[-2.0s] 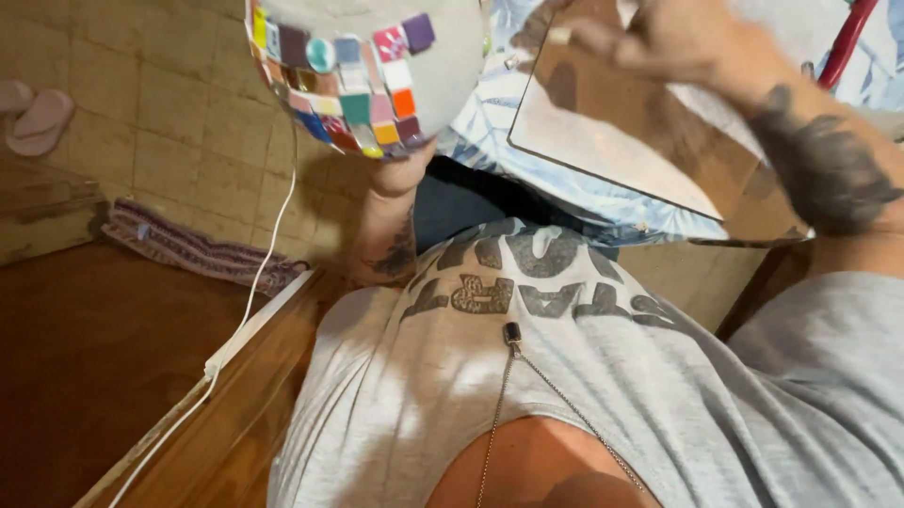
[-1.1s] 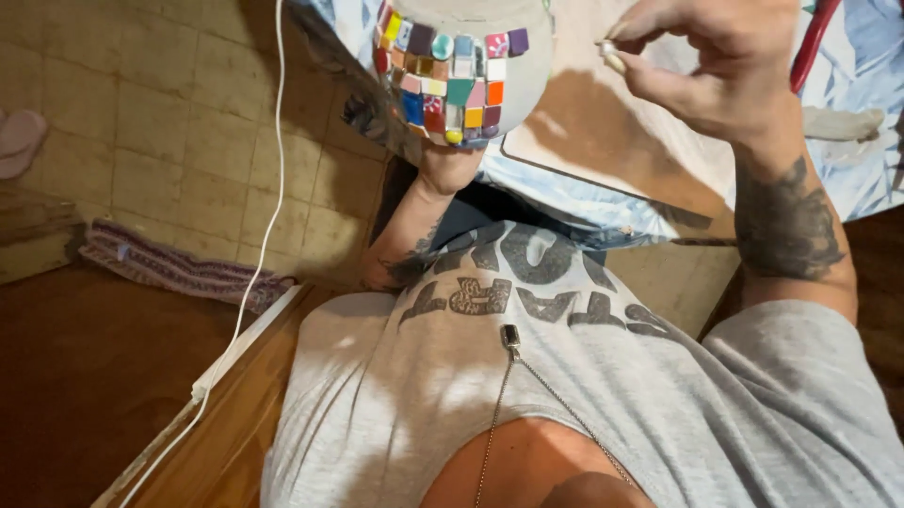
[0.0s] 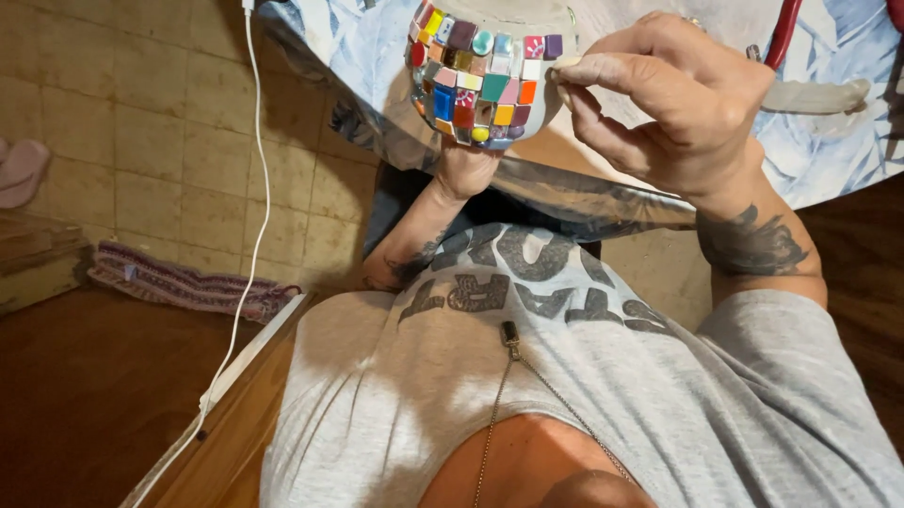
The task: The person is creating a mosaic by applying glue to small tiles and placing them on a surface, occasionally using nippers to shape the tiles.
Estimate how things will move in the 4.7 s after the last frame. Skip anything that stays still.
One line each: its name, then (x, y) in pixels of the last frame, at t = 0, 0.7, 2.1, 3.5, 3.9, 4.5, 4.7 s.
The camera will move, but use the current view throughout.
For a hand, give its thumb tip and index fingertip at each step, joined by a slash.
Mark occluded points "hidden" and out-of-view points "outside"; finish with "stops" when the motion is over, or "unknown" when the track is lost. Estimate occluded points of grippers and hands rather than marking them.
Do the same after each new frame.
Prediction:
round mosaic-covered glass pot: (492, 68) (504, 74) (520, 24) (527, 36) stops
small dark green tile: (552, 75) (564, 77) (596, 13) (622, 20) (623, 15) (612, 15) (611, 18)
left hand: (507, 137)/(486, 92) (517, 142)/(510, 109) (528, 107)/(513, 64) (531, 116)/(515, 65) (532, 114)/(522, 60) stops
right hand: (565, 83)/(568, 62) (567, 88)/(593, 67) (612, 43)/(606, 20) (646, 35)/(660, 19) (640, 37)/(635, 19) (629, 36)/(626, 18) (627, 33)/(621, 21)

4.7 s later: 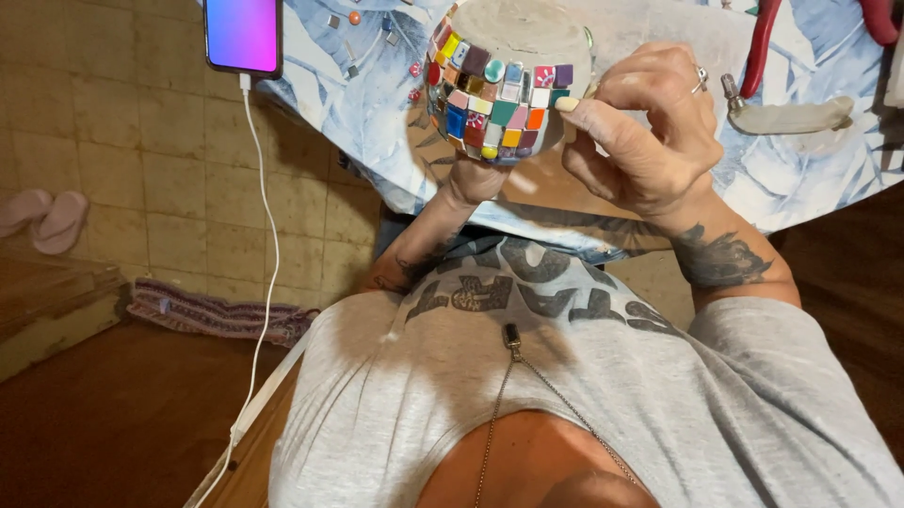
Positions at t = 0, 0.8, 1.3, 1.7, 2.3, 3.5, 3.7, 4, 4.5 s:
left hand: (515, 147)/(505, 101) (513, 145)/(507, 105) (511, 155)/(507, 107) (480, 125)/(514, 100) (503, 153)/(504, 113) (478, 129)/(512, 102) unknown
right hand: (576, 107)/(567, 102) (579, 200)/(568, 118) (579, 194)/(554, 109) (576, 193)/(549, 108) (587, 213)/(570, 113) (586, 118)/(583, 110) (587, 117)/(584, 108) (589, 126)/(583, 113) (574, 130)/(573, 121)

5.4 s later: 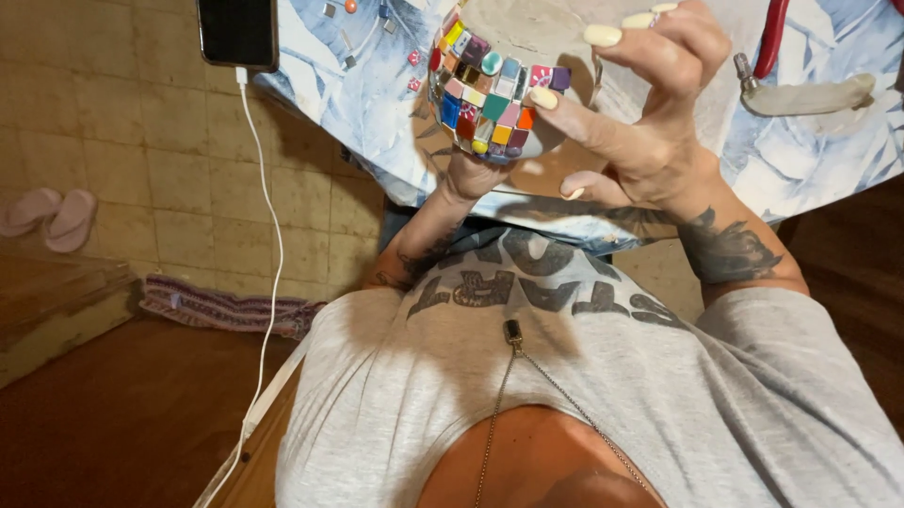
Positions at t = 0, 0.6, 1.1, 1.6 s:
left hand: (474, 117)/(518, 98) (469, 118)/(517, 99) (480, 131)/(514, 95) (481, 135)/(512, 100)
right hand: (576, 207)/(538, 101) (565, 200)/(534, 102) (621, 171)/(620, 62) (574, 198)/(555, 103)

